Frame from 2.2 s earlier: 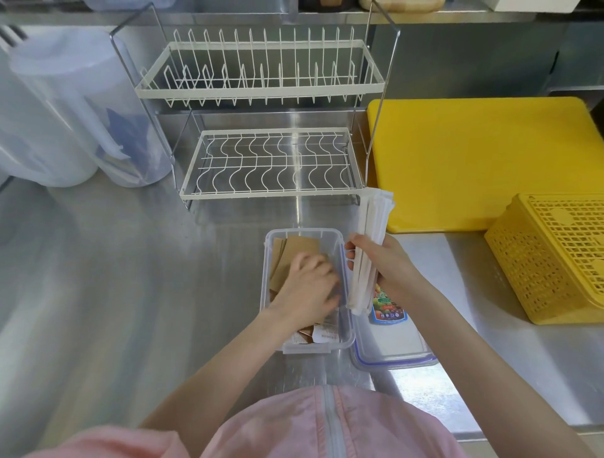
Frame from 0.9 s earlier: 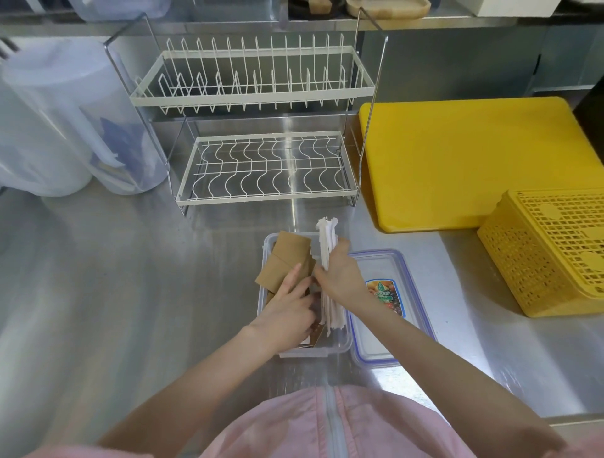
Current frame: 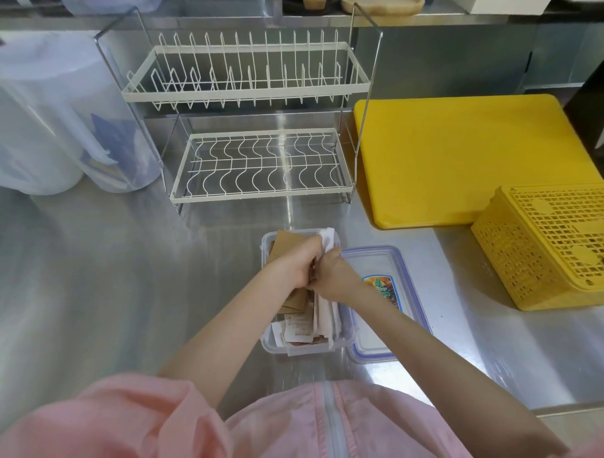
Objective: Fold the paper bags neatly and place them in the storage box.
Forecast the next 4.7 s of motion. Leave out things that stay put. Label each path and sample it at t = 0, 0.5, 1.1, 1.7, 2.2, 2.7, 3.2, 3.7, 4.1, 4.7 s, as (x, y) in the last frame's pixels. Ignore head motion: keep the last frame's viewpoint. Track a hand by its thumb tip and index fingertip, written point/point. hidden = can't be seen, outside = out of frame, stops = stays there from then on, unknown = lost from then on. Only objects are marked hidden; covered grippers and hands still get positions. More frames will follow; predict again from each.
stack of brown paper bags: (290, 269) (293, 278) (293, 281) (289, 277) (286, 275) (299, 251) (292, 259) (288, 257) (289, 250) (274, 262)
left hand: (325, 247)/(336, 251) (326, 237)/(326, 256) (308, 237)/(315, 228) (284, 276)/(276, 252) (279, 271)/(276, 249) (282, 237)/(308, 239) (291, 256)/(301, 251) (289, 264)/(286, 253) (287, 242)/(293, 241) (280, 249)/(300, 259)
right hand: (313, 276)/(334, 258) (328, 269)/(329, 260) (322, 268)/(315, 261) (293, 271)/(301, 277) (283, 266)/(288, 271) (308, 241)/(299, 241) (317, 241)/(313, 240) (326, 243)/(323, 237) (319, 241)/(316, 227) (265, 281)/(263, 243)

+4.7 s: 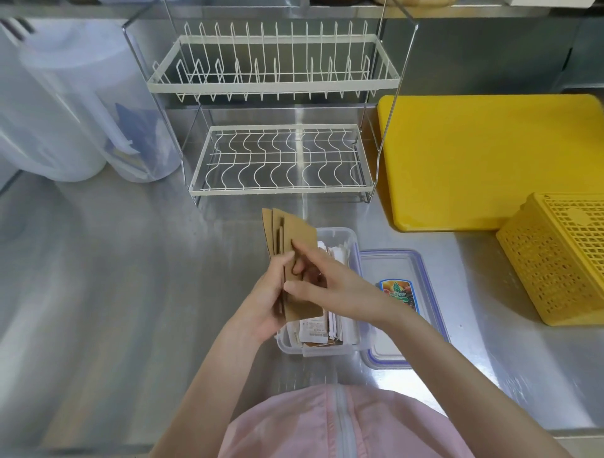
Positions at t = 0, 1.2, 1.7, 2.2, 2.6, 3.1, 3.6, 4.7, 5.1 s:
stack of brown paper bags: (293, 263) (323, 292) (303, 262) (307, 263) (298, 257) (309, 260) (313, 261) (301, 266) (301, 267)
left hand: (299, 249)/(319, 260) (334, 258)/(341, 257) (312, 237)/(317, 217) (324, 262)/(331, 256) (315, 261)/(315, 252) (311, 261)/(299, 250) (332, 294)/(300, 239) (312, 294)/(291, 243) (307, 297)/(283, 241)
right hand: (283, 282)/(282, 242) (312, 228)/(314, 197) (285, 320)/(299, 215) (293, 322)/(311, 213) (317, 248)/(322, 231) (317, 262)/(315, 257) (322, 263)/(321, 267) (314, 268)/(317, 275) (319, 300)/(315, 300)

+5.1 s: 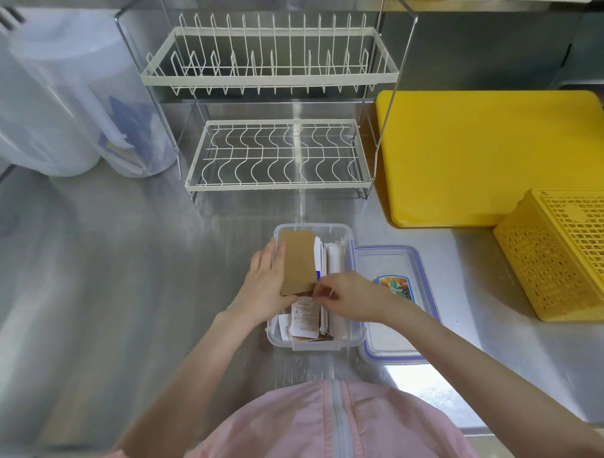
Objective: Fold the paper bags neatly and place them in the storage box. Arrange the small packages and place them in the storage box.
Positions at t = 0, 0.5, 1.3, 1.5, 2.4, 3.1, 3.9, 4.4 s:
bunch of small orange-and-white packets: (304, 320) (294, 331) (296, 334) (304, 333) (300, 328) (327, 270) (316, 269) (308, 262)
left hand: (304, 294)/(280, 237) (275, 291)/(281, 284) (275, 291)/(281, 284) (277, 291)/(280, 286) (287, 284)/(315, 261) (296, 287)/(301, 241) (322, 266)/(336, 259) (306, 251)/(329, 252)
right hand: (316, 296)/(312, 296) (311, 333)/(291, 320) (302, 312)/(294, 309) (305, 316)/(298, 310) (302, 326)/(294, 313) (330, 268)/(331, 263) (327, 248)/(320, 256) (326, 260)/(319, 262)

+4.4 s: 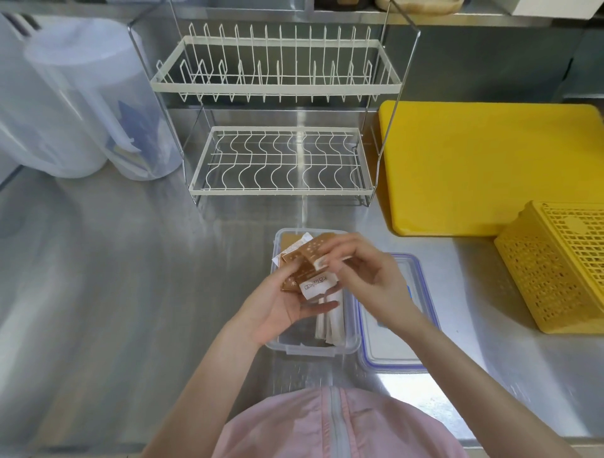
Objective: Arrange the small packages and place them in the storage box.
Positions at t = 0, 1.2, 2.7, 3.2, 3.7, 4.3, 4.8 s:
bunch of small orange-and-white packets: (309, 267) (306, 268) (324, 262) (314, 265) (310, 276) (294, 276) (268, 269)
left hand: (307, 256)/(330, 258) (298, 265)/(314, 258) (309, 266)/(309, 245) (294, 260)/(311, 254) (294, 266)/(306, 268) (293, 272)/(299, 268) (266, 266)/(272, 261)
right hand: (327, 266)/(320, 268) (321, 268)/(327, 257) (333, 261)/(327, 257) (327, 263)/(320, 257) (325, 271)/(316, 257) (328, 249)/(325, 241) (300, 348)/(308, 360)

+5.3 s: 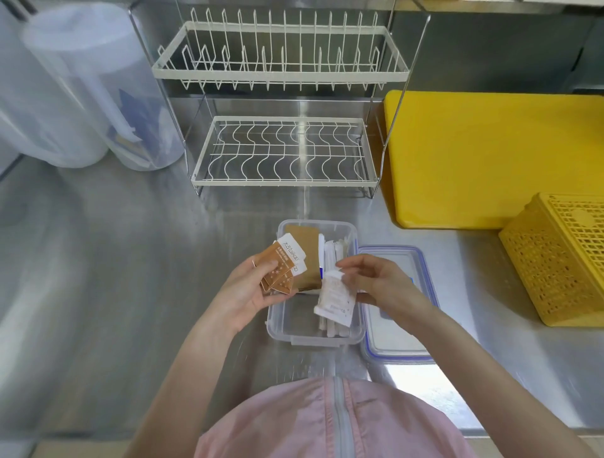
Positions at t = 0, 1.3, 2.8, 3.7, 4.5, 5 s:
bunch of small orange-and-white packets: (280, 263) (311, 266) (312, 274) (311, 273) (326, 269) (317, 279)
left hand: (279, 261)/(285, 253) (303, 256)/(318, 253) (312, 271)/(316, 257) (311, 247)/(320, 255) (330, 236)/(337, 245) (318, 275)/(320, 266)
right hand: (342, 276)/(336, 268) (326, 251)/(331, 240) (310, 276)/(313, 242) (317, 250)/(318, 235) (343, 231)/(330, 258) (335, 240)/(326, 271)

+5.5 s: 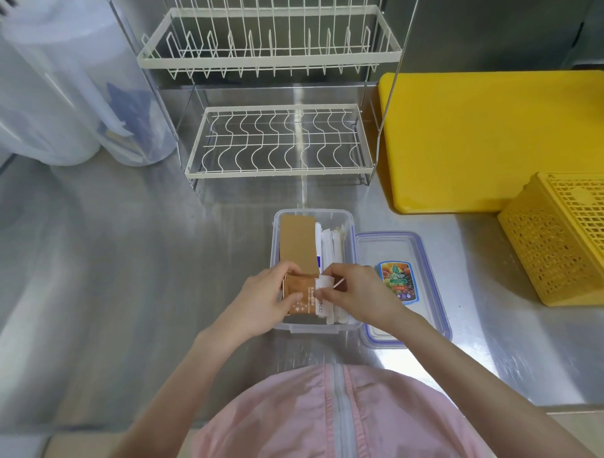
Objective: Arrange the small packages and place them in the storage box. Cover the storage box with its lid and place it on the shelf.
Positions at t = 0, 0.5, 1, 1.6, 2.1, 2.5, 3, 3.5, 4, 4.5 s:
bunch of small orange-and-white packets: (308, 295) (301, 308) (300, 308) (304, 308) stops
clear box lid with blue trim and sticker: (398, 288) (398, 288) (398, 288) (398, 288) (398, 288) (402, 288) (403, 287) (428, 286) (432, 254) (333, 260)
left hand: (302, 286)/(303, 267) (295, 306)/(290, 291) (284, 293)/(291, 283) (295, 288)/(298, 283) (378, 265)/(379, 247) (412, 295)/(385, 265) (414, 312)/(382, 274) (427, 310)/(391, 272) (395, 272)/(387, 237) (288, 279)/(286, 253)
right hand: (315, 288)/(316, 282) (310, 300)/(315, 307) (315, 300)/(314, 292) (318, 295)/(317, 287) (405, 266)/(401, 243) (434, 295)/(429, 272) (440, 310)/(433, 282) (471, 305)/(458, 282) (470, 280)/(465, 254) (377, 282)/(375, 255)

